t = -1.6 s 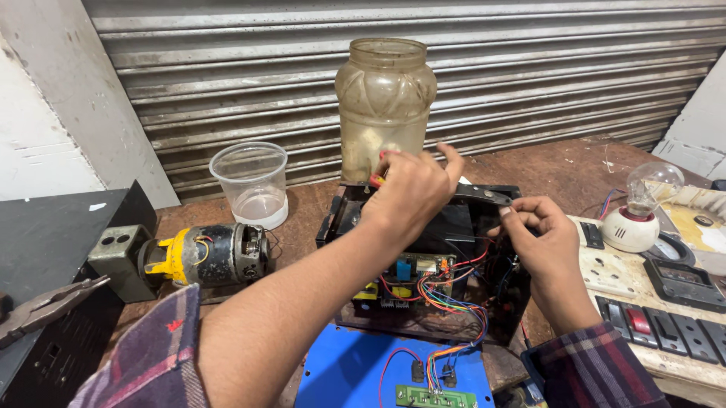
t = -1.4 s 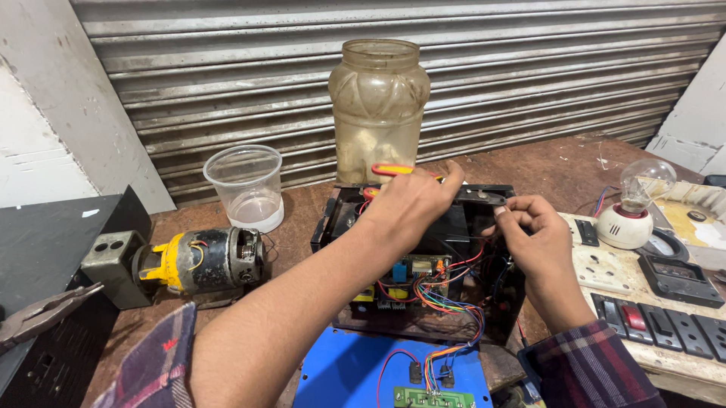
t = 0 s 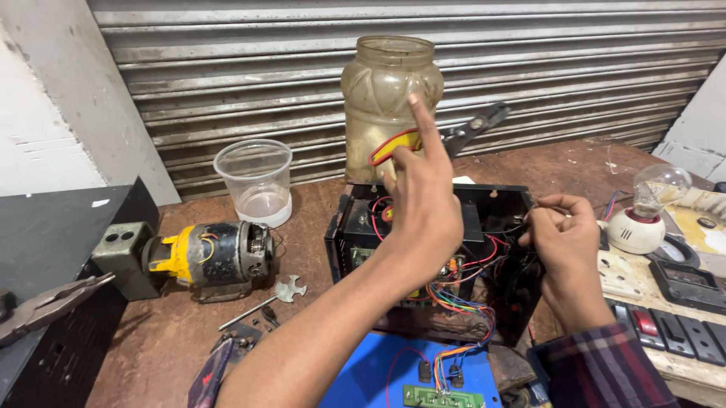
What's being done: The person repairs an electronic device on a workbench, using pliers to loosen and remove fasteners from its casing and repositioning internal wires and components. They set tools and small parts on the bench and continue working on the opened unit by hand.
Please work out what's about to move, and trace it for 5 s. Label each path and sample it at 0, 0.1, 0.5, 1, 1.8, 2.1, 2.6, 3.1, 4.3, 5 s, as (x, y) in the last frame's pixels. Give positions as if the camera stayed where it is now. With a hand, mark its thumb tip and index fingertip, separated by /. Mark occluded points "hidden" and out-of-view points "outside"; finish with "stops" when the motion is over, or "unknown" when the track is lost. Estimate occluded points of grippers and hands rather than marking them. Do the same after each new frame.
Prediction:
wire stripper with yellow and red handles: (433, 151) (418, 154) (335, 191) (267, 297) (439, 240) (453, 222) (492, 241) (488, 240) (499, 242) (489, 232)
left hand: (437, 195)/(404, 99) (425, 200)/(384, 107) (342, 224)/(308, 153) (275, 326)/(251, 258) (428, 276)/(453, 234) (443, 240)/(457, 220) (489, 272)/(499, 243) (478, 265)/(494, 232) (499, 276)/(516, 221) (488, 262)/(503, 211)
right hand: (531, 211)/(547, 199) (534, 211)/(545, 195) (552, 196)/(545, 188) (539, 214)/(540, 197) (550, 214)/(536, 202) (544, 209)/(536, 201) (550, 214)/(550, 200) (547, 214)/(546, 198) (521, 217)/(515, 215) (524, 230)/(523, 214)

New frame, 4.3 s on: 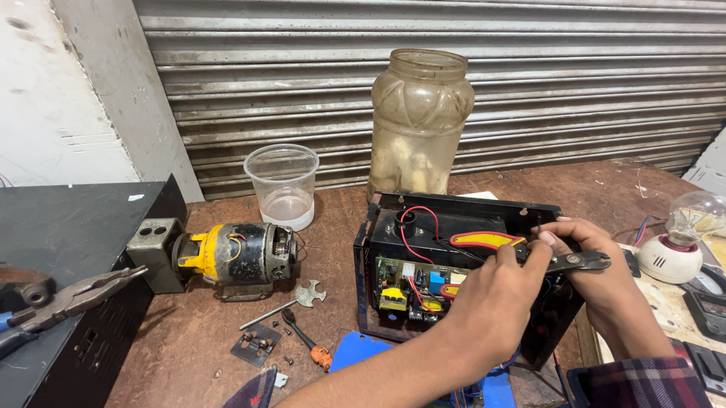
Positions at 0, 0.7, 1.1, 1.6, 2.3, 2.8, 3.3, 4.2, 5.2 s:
wire stripper with yellow and red handles: (522, 261) (512, 250) (492, 224) (472, 216) (477, 215) (472, 216) (470, 229) (471, 238) (467, 239)
thin black wire: hidden (557, 241) (550, 245) (545, 237) (542, 237) stops
left hand: (520, 295)/(541, 240) (509, 280)/(528, 229) (497, 240)/(508, 197) (455, 235)/(502, 200) (459, 252)/(502, 204) (463, 256)/(491, 196) (466, 267)/(481, 215) (467, 257)/(479, 233) (483, 250)/(480, 232)

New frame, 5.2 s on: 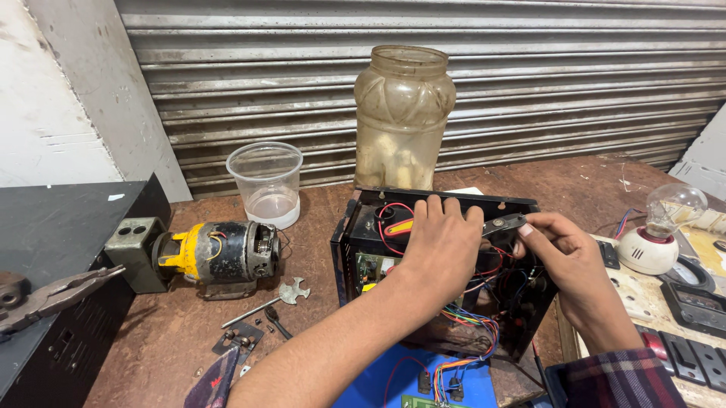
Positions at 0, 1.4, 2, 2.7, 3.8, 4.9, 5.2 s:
wire stripper with yellow and red handles: (454, 235) (450, 231) (449, 226) (448, 216) (420, 199) (445, 208) (446, 208)
left hand: (469, 245)/(466, 227) (455, 233)/(458, 216) (439, 218)/(436, 196) (421, 252)/(436, 199) (412, 230)/(399, 169) (425, 225)/(452, 167) (423, 227)/(447, 165)

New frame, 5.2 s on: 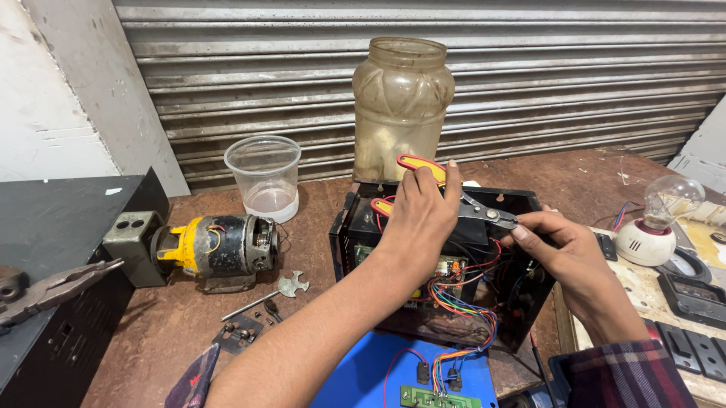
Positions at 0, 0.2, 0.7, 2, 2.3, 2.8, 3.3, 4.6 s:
wire stripper with yellow and red handles: (445, 202) (443, 200) (446, 202) (452, 206) (451, 211) (450, 217) (448, 222) (449, 209)
left hand: (422, 221)/(446, 159) (419, 219)/(442, 159) (421, 229)/(455, 163) (441, 221)/(475, 177) (450, 215)/(466, 179) (451, 217)/(459, 193) (446, 240)/(456, 204) (423, 221)/(432, 176)
right hand: (519, 234)/(512, 227) (516, 234)/(507, 229) (520, 236)/(512, 227) (528, 242)/(519, 239) (528, 242)/(521, 246) (529, 242)/(521, 242) (529, 240)/(523, 244) (523, 233)/(518, 226)

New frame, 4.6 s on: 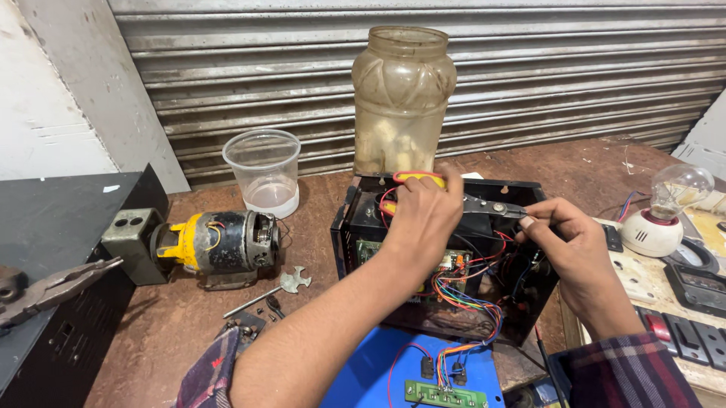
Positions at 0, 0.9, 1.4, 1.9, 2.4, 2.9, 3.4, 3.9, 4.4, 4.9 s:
wire stripper with yellow and red handles: (451, 202) (399, 186) (244, 314) (204, 342) (212, 345) stops
thin black wire: (523, 220) (517, 210) (519, 211) (512, 218) (508, 221) (518, 229) (507, 227) stops
left hand: (425, 214)/(434, 168) (392, 222)/(376, 133) (254, 317)/(241, 280) (205, 350)/(207, 331) (383, 265)/(394, 229) (499, 248)/(514, 219) (501, 227)/(491, 224) (507, 225)/(491, 228) (508, 216)/(488, 225) (488, 237)/(511, 212)
right hand: (526, 225)/(521, 218) (523, 217)/(515, 208) (528, 218)/(523, 208) (522, 224)/(518, 212) (514, 227)/(511, 218) (515, 238)/(514, 226) (513, 241)/(512, 231) stops

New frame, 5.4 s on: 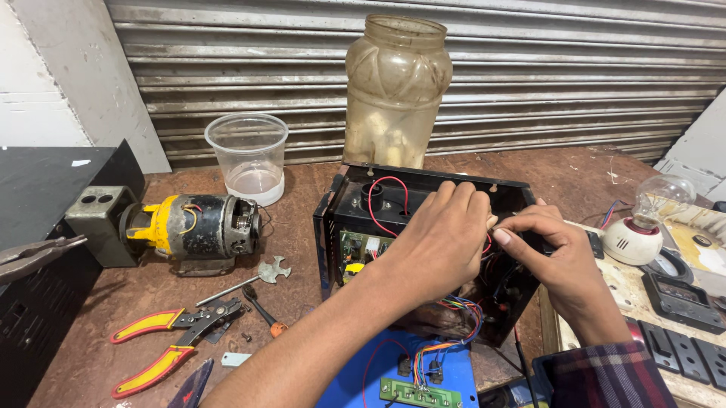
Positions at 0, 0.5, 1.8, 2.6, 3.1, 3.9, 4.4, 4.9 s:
left hand: (483, 229)/(476, 220) (494, 218)/(475, 225) (501, 238)/(483, 232) (506, 239)/(497, 216) (476, 240)/(483, 226) (505, 213)/(482, 232) (484, 231)/(493, 213) (492, 226)/(480, 220)

